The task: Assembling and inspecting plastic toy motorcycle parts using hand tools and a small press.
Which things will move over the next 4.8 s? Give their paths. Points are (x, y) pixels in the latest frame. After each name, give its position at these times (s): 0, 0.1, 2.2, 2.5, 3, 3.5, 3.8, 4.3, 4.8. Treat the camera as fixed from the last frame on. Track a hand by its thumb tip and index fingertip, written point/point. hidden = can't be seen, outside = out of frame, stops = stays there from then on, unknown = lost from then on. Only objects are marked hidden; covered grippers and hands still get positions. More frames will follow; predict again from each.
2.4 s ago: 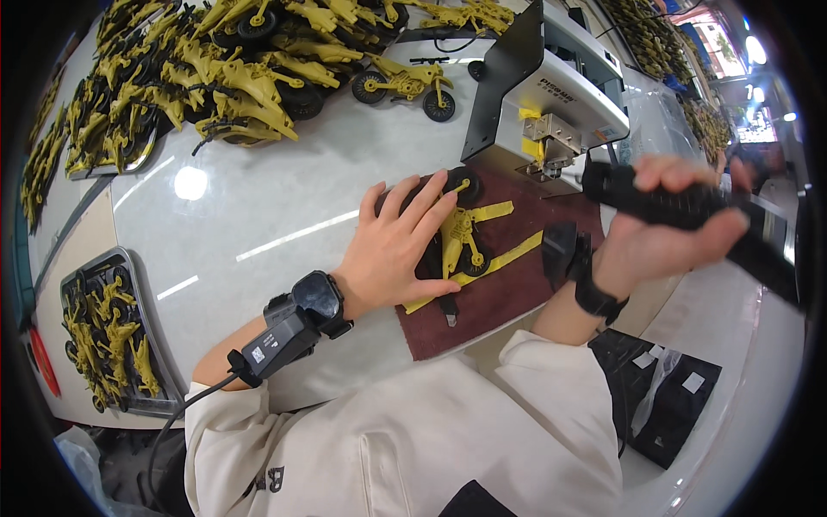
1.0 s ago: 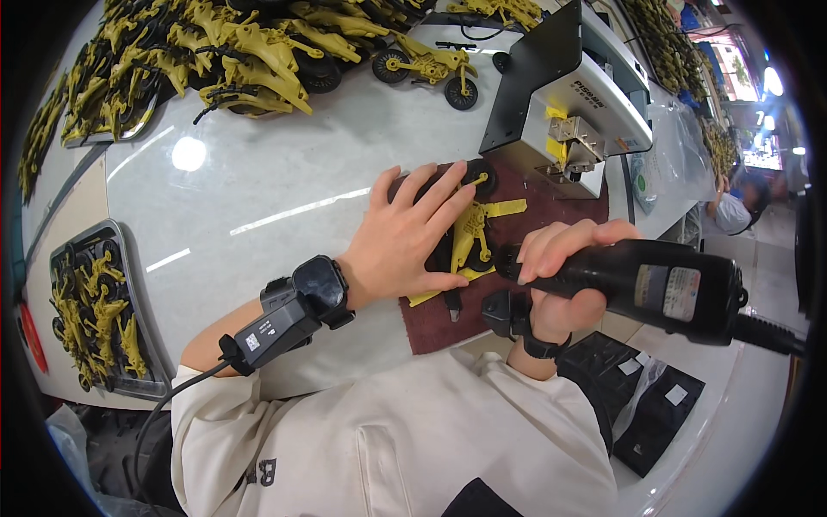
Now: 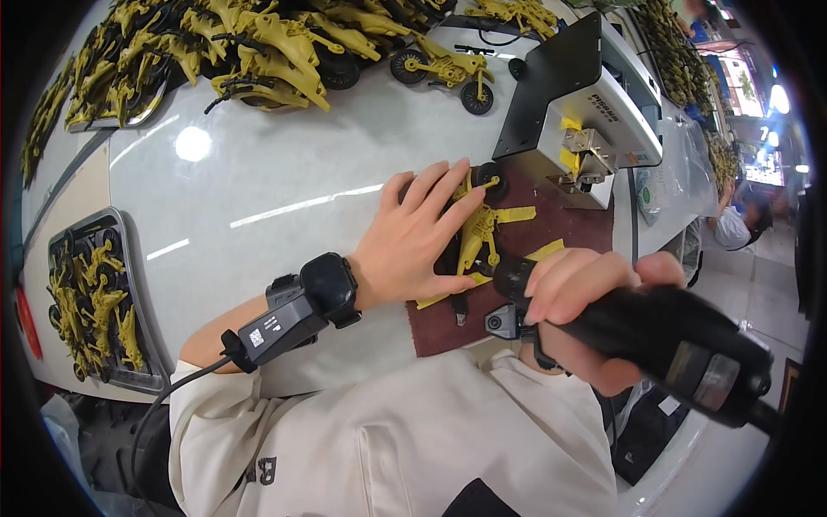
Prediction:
black electric screwdriver: (640, 330) (636, 333) (629, 229) (631, 233) (635, 235) (722, 260) (714, 190) (721, 219) (684, 254)
yellow toy motorcycle: (445, 67) (445, 67) (445, 67) (463, 81) (468, 107) (494, 228) (494, 250) (488, 247) (478, 243)
left hand: (467, 279)/(485, 192) (466, 277)/(486, 192) (347, 114)/(305, 6) (465, 96)/(497, 53) (473, 131)/(492, 51) (483, 266)/(460, 179) (479, 295)/(523, 213) (474, 286)/(509, 211) (470, 285)/(486, 201)
right hand: (598, 384)/(666, 246) (566, 383)/(651, 258) (649, 226)/(638, 190) (647, 228)/(635, 192) (649, 234)/(633, 194) (761, 289)/(756, 207) (732, 186)/(719, 132) (757, 232)/(743, 162) (713, 276)/(693, 191)

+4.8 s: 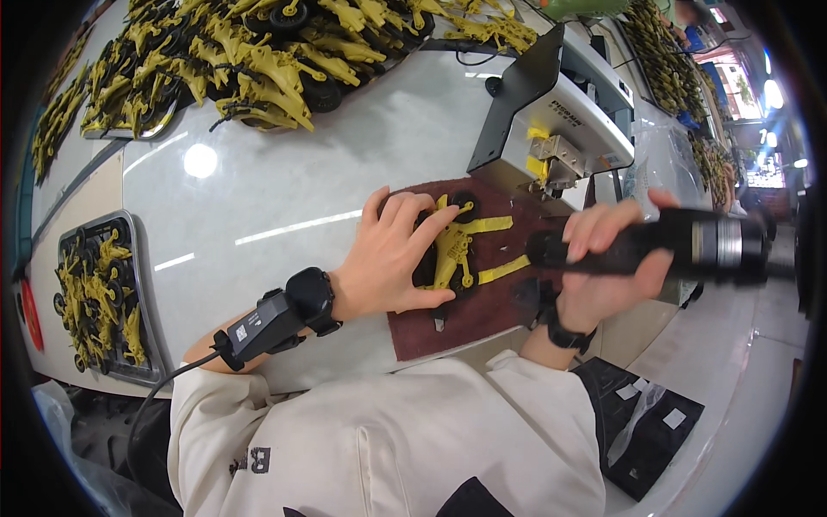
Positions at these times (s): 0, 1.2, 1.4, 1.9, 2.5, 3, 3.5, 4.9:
black electric screwdriver: (646, 246) (597, 233) (601, 263) (594, 234) (665, 182) (588, 252) (574, 226) (607, 209)
right hand: (679, 264)/(654, 180) (606, 254)/(587, 166) (618, 318)/(622, 193) (577, 272)/(584, 190) (716, 175)/(697, 127) (608, 323)/(622, 172) (538, 275)/(566, 169) (655, 236)/(637, 152)

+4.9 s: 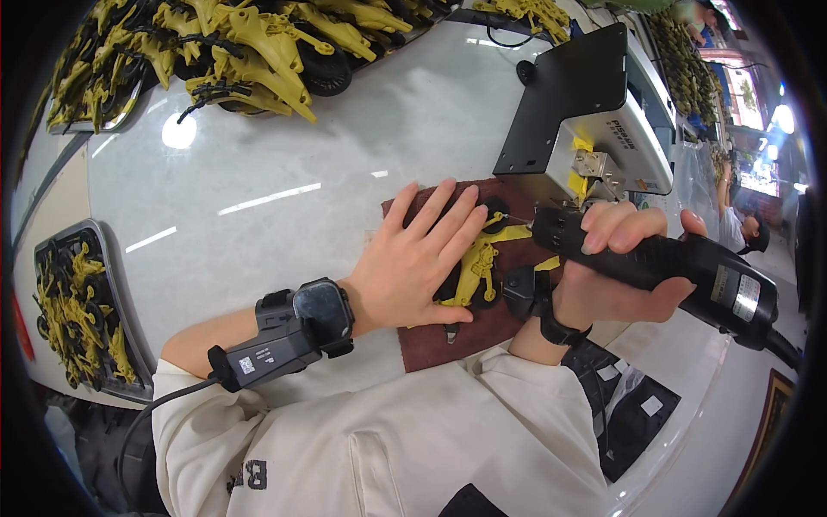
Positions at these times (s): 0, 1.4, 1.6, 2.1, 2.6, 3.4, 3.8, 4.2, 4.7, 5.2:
black electric screwdriver: (653, 261) (692, 309) (638, 371) (623, 357) (702, 316) (613, 377) (611, 367) (608, 366) (605, 374) (600, 383)
left hand: (469, 314)/(481, 209) (467, 318)/(495, 224) (458, 306)/(489, 221) (459, 303)/(490, 219) (462, 303)/(490, 222) (461, 298)/(491, 213) (464, 306)/(493, 226) (460, 302)/(491, 228) stops
right hand: (696, 309)/(691, 202) (719, 364)/(729, 252) (627, 435)/(678, 314) (601, 406)/(632, 301) (736, 369)/(753, 265) (611, 460)/(649, 322) (614, 453)/(645, 313) (607, 452)/(638, 308) (600, 456)/(637, 316) (575, 462)/(618, 323)

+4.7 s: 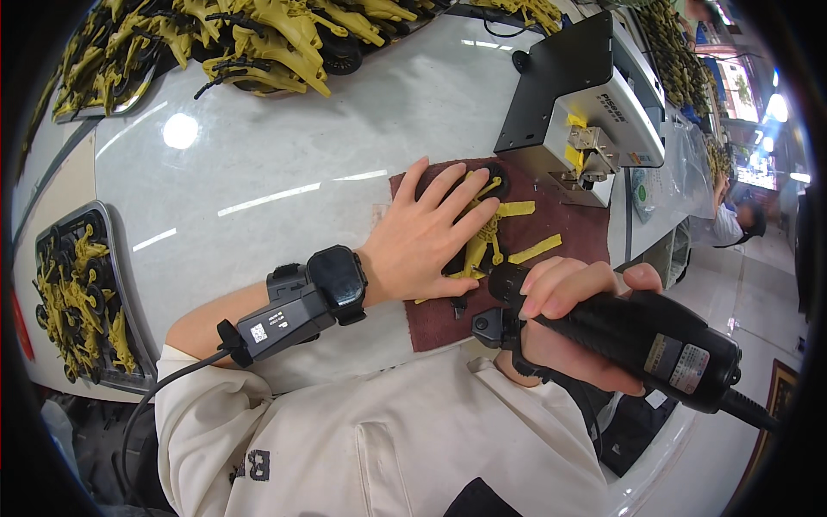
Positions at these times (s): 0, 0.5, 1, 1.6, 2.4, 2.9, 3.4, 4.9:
black electric screwdriver: (618, 328) (614, 335) (609, 322) (639, 242) (653, 246) (648, 249) (714, 223) (649, 250)
yellow toy motorcycle: (478, 234) (481, 237) (470, 234) (46, 252) (56, 240) stops
yellow toy motorcycle: hidden hidden hidden hidden (278, 41) (456, 204) (472, 241) (480, 242)
left hand: (466, 279)/(494, 203) (463, 279)/(497, 205) (455, 273)/(481, 196) (70, 245)/(37, 212) (319, 76)/(329, 25) (485, 303)/(498, 235) (470, 301)/(492, 221) (477, 289)/(494, 191)
right hand: (619, 418)/(643, 266) (595, 424)/(625, 273) (587, 403)/(592, 267) (684, 264)/(657, 201) (681, 294)/(654, 199) (680, 303)/(659, 199) (756, 322)/(745, 170) (703, 326)/(663, 198)

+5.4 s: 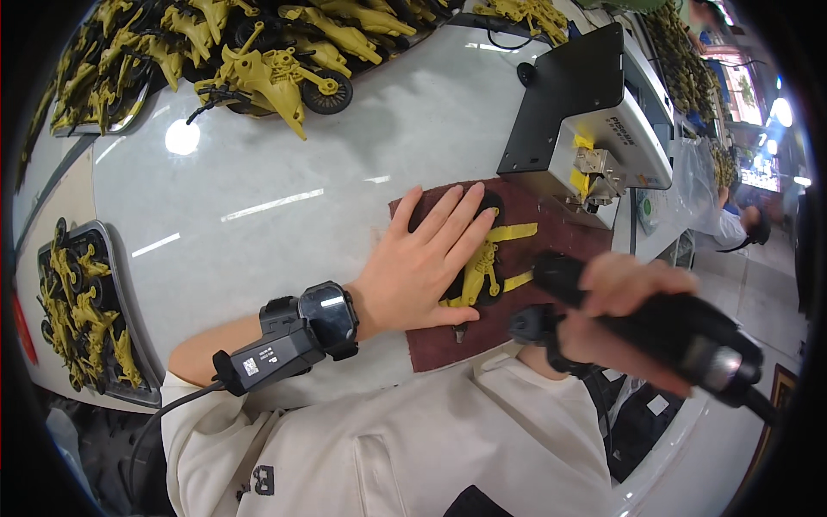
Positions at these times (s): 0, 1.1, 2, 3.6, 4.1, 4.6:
black electric screwdriver: (653, 321) (712, 248) (631, 298) (697, 284) (672, 262) (658, 236)
right hand: (671, 417)/(674, 282) (755, 346)/(748, 202) (658, 404)/(638, 226) (741, 384)/(747, 229) (718, 365)/(712, 190) (697, 333)/(655, 177)

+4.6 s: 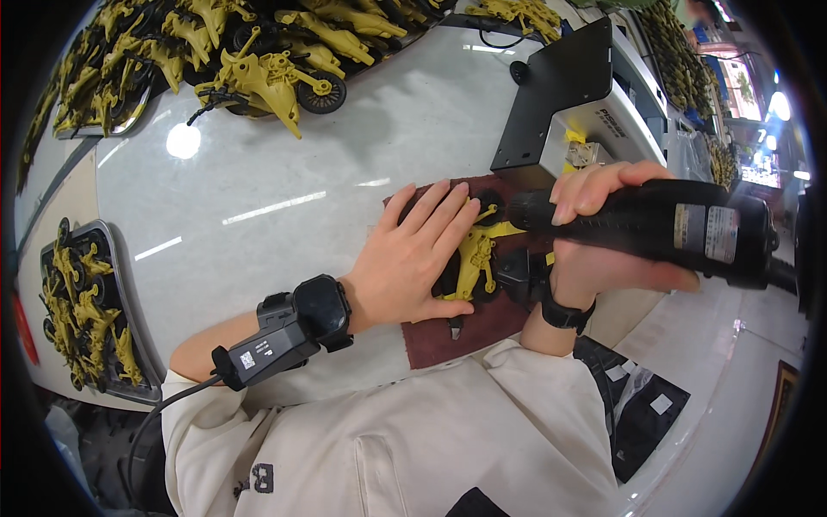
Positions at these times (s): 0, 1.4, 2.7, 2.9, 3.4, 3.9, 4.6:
black electric screwdriver: (646, 225) (632, 316) (634, 348) (622, 362) (614, 368) (631, 257) (637, 262)
yellow toy motorcycle: (473, 253) hidden (472, 253) (475, 255) (478, 250) (482, 235) hidden
right hand: (691, 322)/(640, 166) (685, 380)/(647, 264) (670, 434)/(648, 295) (658, 442)/(634, 314) (621, 452)/(591, 329) (693, 293)/(653, 214) (627, 257)/(651, 209)

